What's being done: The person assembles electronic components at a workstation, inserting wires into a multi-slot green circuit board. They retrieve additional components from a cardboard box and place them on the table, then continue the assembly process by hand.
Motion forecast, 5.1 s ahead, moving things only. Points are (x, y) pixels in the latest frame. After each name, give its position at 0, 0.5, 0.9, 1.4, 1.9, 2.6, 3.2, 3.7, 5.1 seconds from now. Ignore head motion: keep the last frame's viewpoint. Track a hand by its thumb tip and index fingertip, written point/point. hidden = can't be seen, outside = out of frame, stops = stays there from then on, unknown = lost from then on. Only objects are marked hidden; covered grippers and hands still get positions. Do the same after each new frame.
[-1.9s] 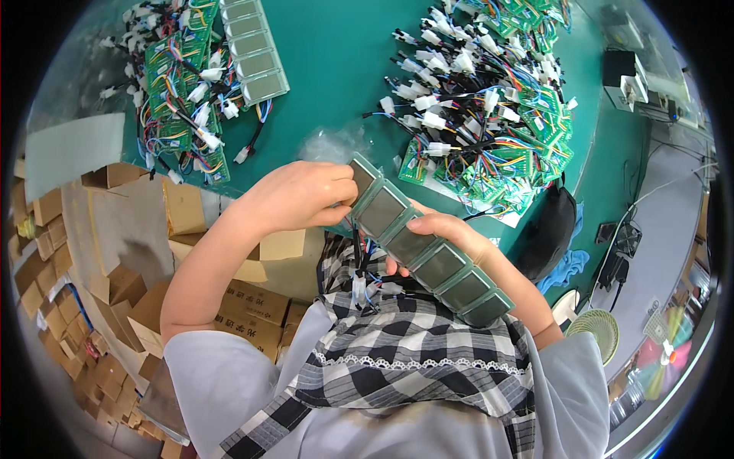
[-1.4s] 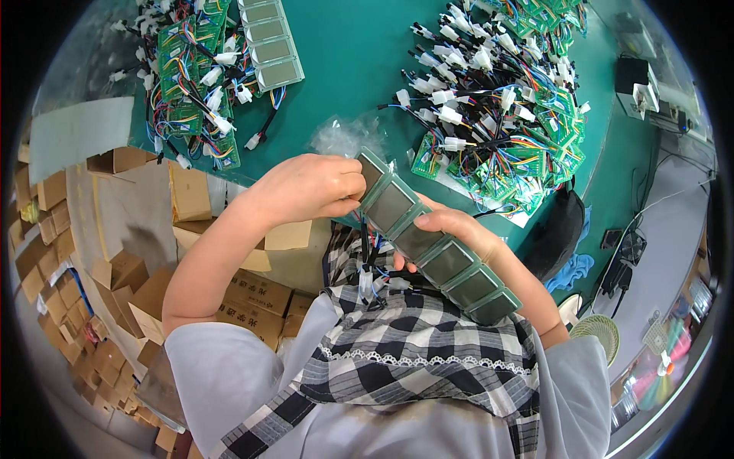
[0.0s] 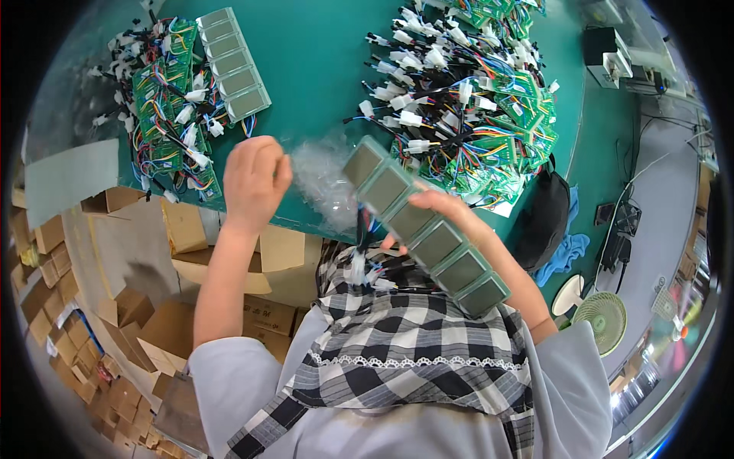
long green circuit board strip with six LCD screens and wires: (422, 229) (409, 228) (401, 227) (402, 225) (404, 223) (404, 228) (407, 232) (408, 235) (394, 221)
left hand: (297, 164)/(292, 162) (367, 226)/(358, 203) (354, 215)/(345, 206) (352, 207)/(345, 203) (359, 215)/(350, 200) (353, 216)/(348, 207) (355, 219)/(346, 211) (356, 222)/(348, 213) (336, 200)/(330, 194)
right hand: (415, 196)/(383, 182) (392, 184)/(365, 181) (379, 183)/(355, 182) (378, 188)/(356, 183) (391, 183)/(360, 176) (385, 189)/(358, 184) (386, 197)/(358, 190) (385, 199)/(361, 193) (382, 172)/(353, 176)

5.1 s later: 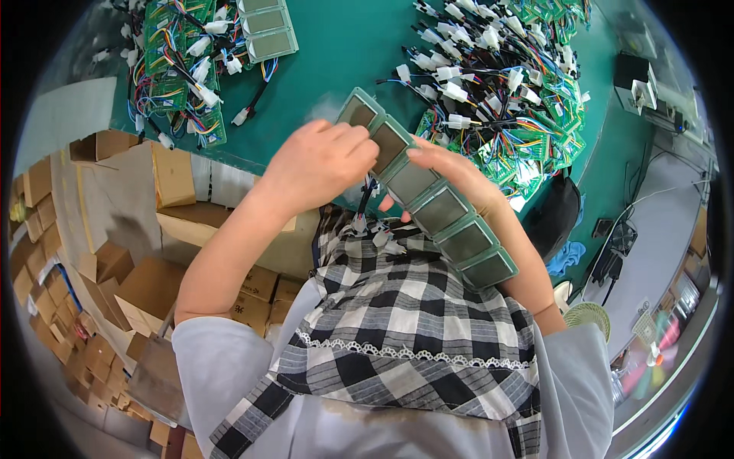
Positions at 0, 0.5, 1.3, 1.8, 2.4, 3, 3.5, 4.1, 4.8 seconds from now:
long green circuit board strip with six LCD screens and wires: (424, 195) (429, 170) (416, 147) (420, 153) (423, 160) (422, 160) (435, 125) (430, 127) (460, 94)
left hand: (359, 162)/(355, 154) (400, 193)/(391, 172) (430, 155)/(403, 143) (418, 152)/(408, 146) (420, 158)/(410, 153) (429, 161)/(403, 146) (372, 175)/(352, 168) (441, 178)/(417, 168) (442, 152)/(429, 152)
right hand: (424, 140)/(385, 139) (422, 120)/(396, 128) (441, 82)/(389, 58) (438, 89)/(393, 62) (433, 99)/(400, 80) (432, 101)/(397, 78) (467, 72)/(417, 69) (461, 79)/(436, 43) (482, 93)/(485, 40)

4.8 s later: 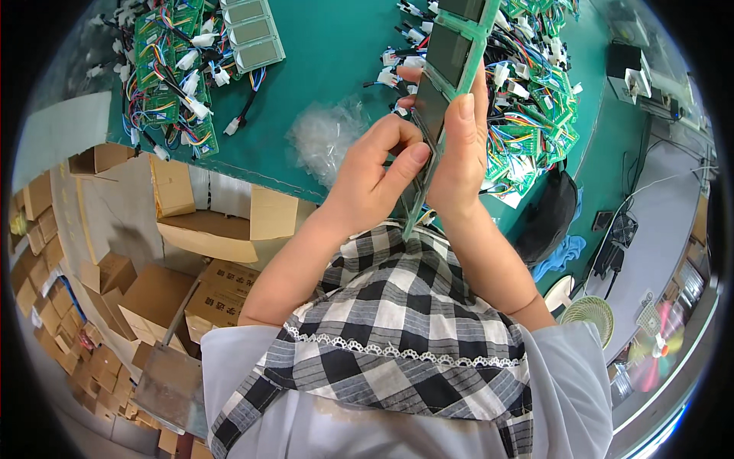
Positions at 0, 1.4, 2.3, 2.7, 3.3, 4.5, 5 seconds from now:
long green circuit board strip with six LCD screens and wires: (439, 92) (479, 67) (472, 65) (479, 60) (500, 78) (517, 74) (520, 73)
left hand: (425, 151)/(414, 152) (428, 171)/(416, 172) (446, 178)/(414, 175) (435, 168)/(417, 167) (381, 183)/(359, 177) (407, 169)/(390, 167) (464, 184)/(426, 162)
right hand: (459, 89)/(463, 35) (512, 76)/(489, 42) (504, 72)/(484, 22) (517, 70)/(485, 30) (567, 61)/(530, 26) (613, 79)/(571, 21) (609, 73)/(574, 19)

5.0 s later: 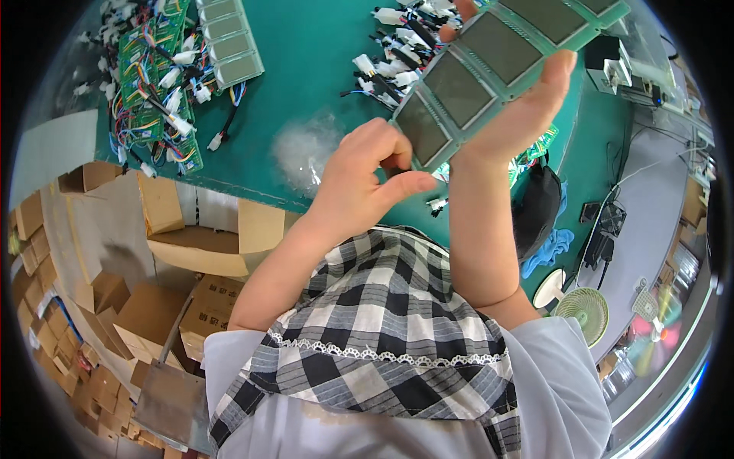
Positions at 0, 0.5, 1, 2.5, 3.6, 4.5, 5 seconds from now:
long green circuit board strip with six LCD screens and wires: (482, 69) (490, 74) (288, 305) (533, 172) (554, 152) (528, 135) (505, 113)
left hand: (435, 184)/(397, 165) (365, 163)/(354, 159) (313, 207)/(325, 187) (517, 147)/(522, 147) (512, 184)/(503, 193) (509, 155)/(510, 146) (502, 158)/(497, 143)
right hand: (573, 59)/(534, 9) (588, 74)/(541, 18) (441, 355)/(382, 336) (548, 115)/(548, 98) (570, 106)/(577, 101) (528, 149)/(539, 126) (507, 134)/(536, 111)

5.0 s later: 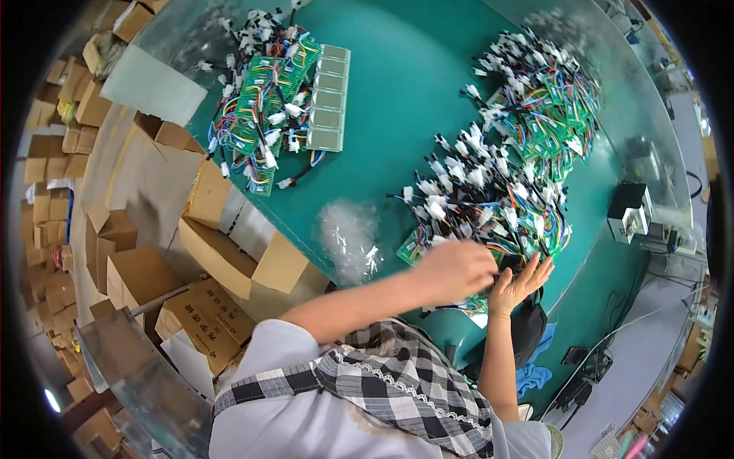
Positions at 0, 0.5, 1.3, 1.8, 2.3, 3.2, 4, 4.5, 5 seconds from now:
short green circuit board strip with three LCD screens and wires: (258, 92) (265, 87) (442, 229) (435, 286) (421, 295) (421, 293) (436, 273) (419, 271) (415, 257)
left hand: (489, 283)/(490, 271) (279, 91)/(249, 72) (403, 240)/(430, 224) (400, 286)/(400, 262) (389, 286)/(385, 270) (386, 293)/(384, 272) (354, 265)/(354, 255) (401, 298)/(399, 279) (431, 280)/(407, 258)
right hand: (508, 267)/(538, 252) (495, 278)/(531, 269) (432, 304)/(478, 232) (469, 258)/(416, 247) (441, 263)/(400, 269) (441, 260)/(403, 268) (460, 245)/(419, 247) (433, 246)/(406, 253) (437, 235)/(408, 237)

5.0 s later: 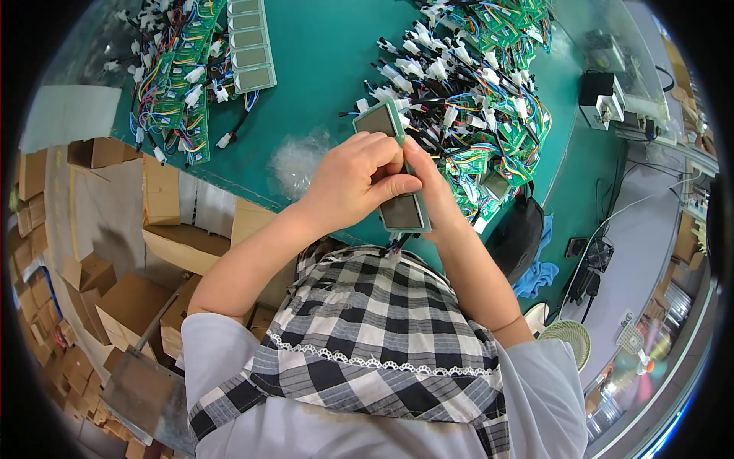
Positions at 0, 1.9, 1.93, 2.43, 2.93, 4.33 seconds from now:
short green circuit board strip with three LCD screens and wires: (392, 168) (409, 141) (411, 141) (392, 159) (398, 143) (464, 191)
left hand: (419, 191)/(383, 173) (307, 194)/(304, 188) (314, 196)/(310, 190) (387, 237)/(386, 212) (421, 214)/(393, 196) (450, 180)/(445, 178)
right hand: (411, 137)/(377, 149) (433, 108)/(381, 109) (434, 109)/(383, 110) (411, 127)/(367, 136) (425, 113)/(387, 118) (489, 158)/(496, 145)

